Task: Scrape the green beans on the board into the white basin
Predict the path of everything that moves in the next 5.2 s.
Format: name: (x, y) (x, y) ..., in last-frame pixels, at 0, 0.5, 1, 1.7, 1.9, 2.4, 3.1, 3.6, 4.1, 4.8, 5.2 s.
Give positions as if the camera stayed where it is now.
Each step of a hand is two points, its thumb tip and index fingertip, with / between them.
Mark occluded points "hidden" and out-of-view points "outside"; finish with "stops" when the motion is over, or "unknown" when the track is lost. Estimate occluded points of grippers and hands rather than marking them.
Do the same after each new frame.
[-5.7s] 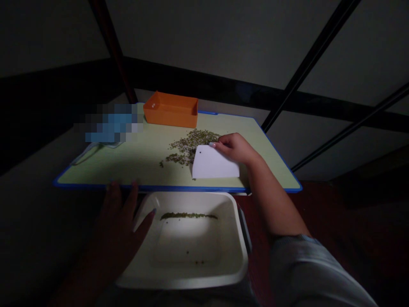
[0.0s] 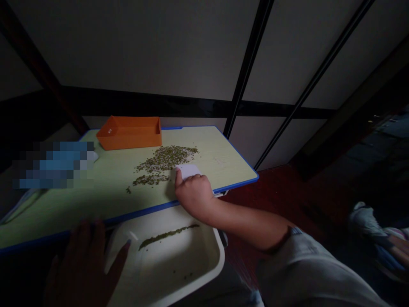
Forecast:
white plastic scraper: (189, 171) (208, 162) (192, 160) (169, 157) (171, 163) (174, 164) (177, 169) (179, 168) (181, 173) (180, 177) (181, 183)
left hand: (121, 246)/(98, 220) (121, 246)/(99, 219) (121, 246)/(103, 224) (119, 250)/(99, 227) (116, 252)/(97, 227) stops
right hand: (184, 185)/(179, 170) (207, 170)/(201, 158) (218, 165)/(212, 150) (172, 142)/(171, 149) (172, 148)/(172, 154) (173, 149)/(176, 154) (175, 154)/(179, 158) (175, 153)/(179, 157) (174, 156)/(184, 159) (172, 160)/(184, 161) (173, 167)/(182, 168)

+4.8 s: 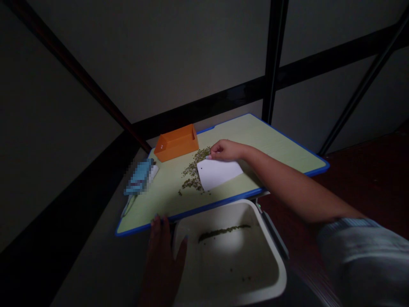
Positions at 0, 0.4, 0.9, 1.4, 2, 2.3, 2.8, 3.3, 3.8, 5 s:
white plastic scraper: (219, 174) (221, 180) (224, 182) (222, 184) (222, 184) (219, 176) (222, 171) (226, 171) stops
right hand: (208, 159)/(220, 158) (211, 166)/(220, 165) (214, 169)/(224, 167) (214, 171)/(224, 170) (212, 171)/(223, 169) (210, 162)/(221, 162) (214, 158)/(224, 158) (218, 158)/(227, 158) (220, 156)/(229, 156) (219, 155)/(229, 155)

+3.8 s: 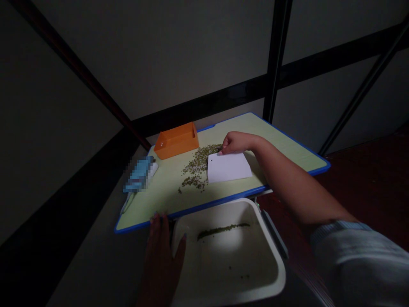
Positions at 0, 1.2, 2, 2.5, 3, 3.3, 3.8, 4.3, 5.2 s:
white plastic scraper: (228, 168) (226, 168) (224, 171) (227, 174) (223, 176) (222, 175) (218, 176) (217, 178) (217, 189)
right hand: (220, 155)/(228, 155) (219, 154)/(229, 154) (217, 158)/(226, 158) (219, 162)/(228, 160) (215, 163)/(225, 162) (216, 162)/(226, 161) (211, 163)/(222, 163) (209, 165)/(220, 164) (208, 176)/(220, 173)

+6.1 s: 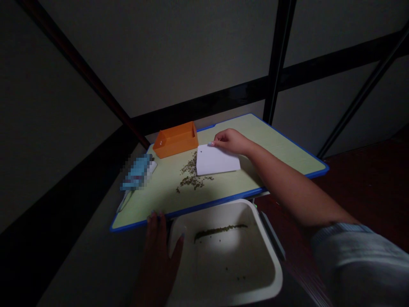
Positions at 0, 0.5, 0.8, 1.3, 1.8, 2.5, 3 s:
white plastic scraper: (217, 160) (228, 160) (225, 159) (220, 166) (219, 168) (222, 164) (229, 163)
right hand: (208, 145)/(219, 149) (217, 146)/(228, 147) (215, 145)/(225, 148) (210, 150)/(221, 154) (208, 153)/(222, 154) (211, 148)/(225, 151) (217, 149)/(231, 149)

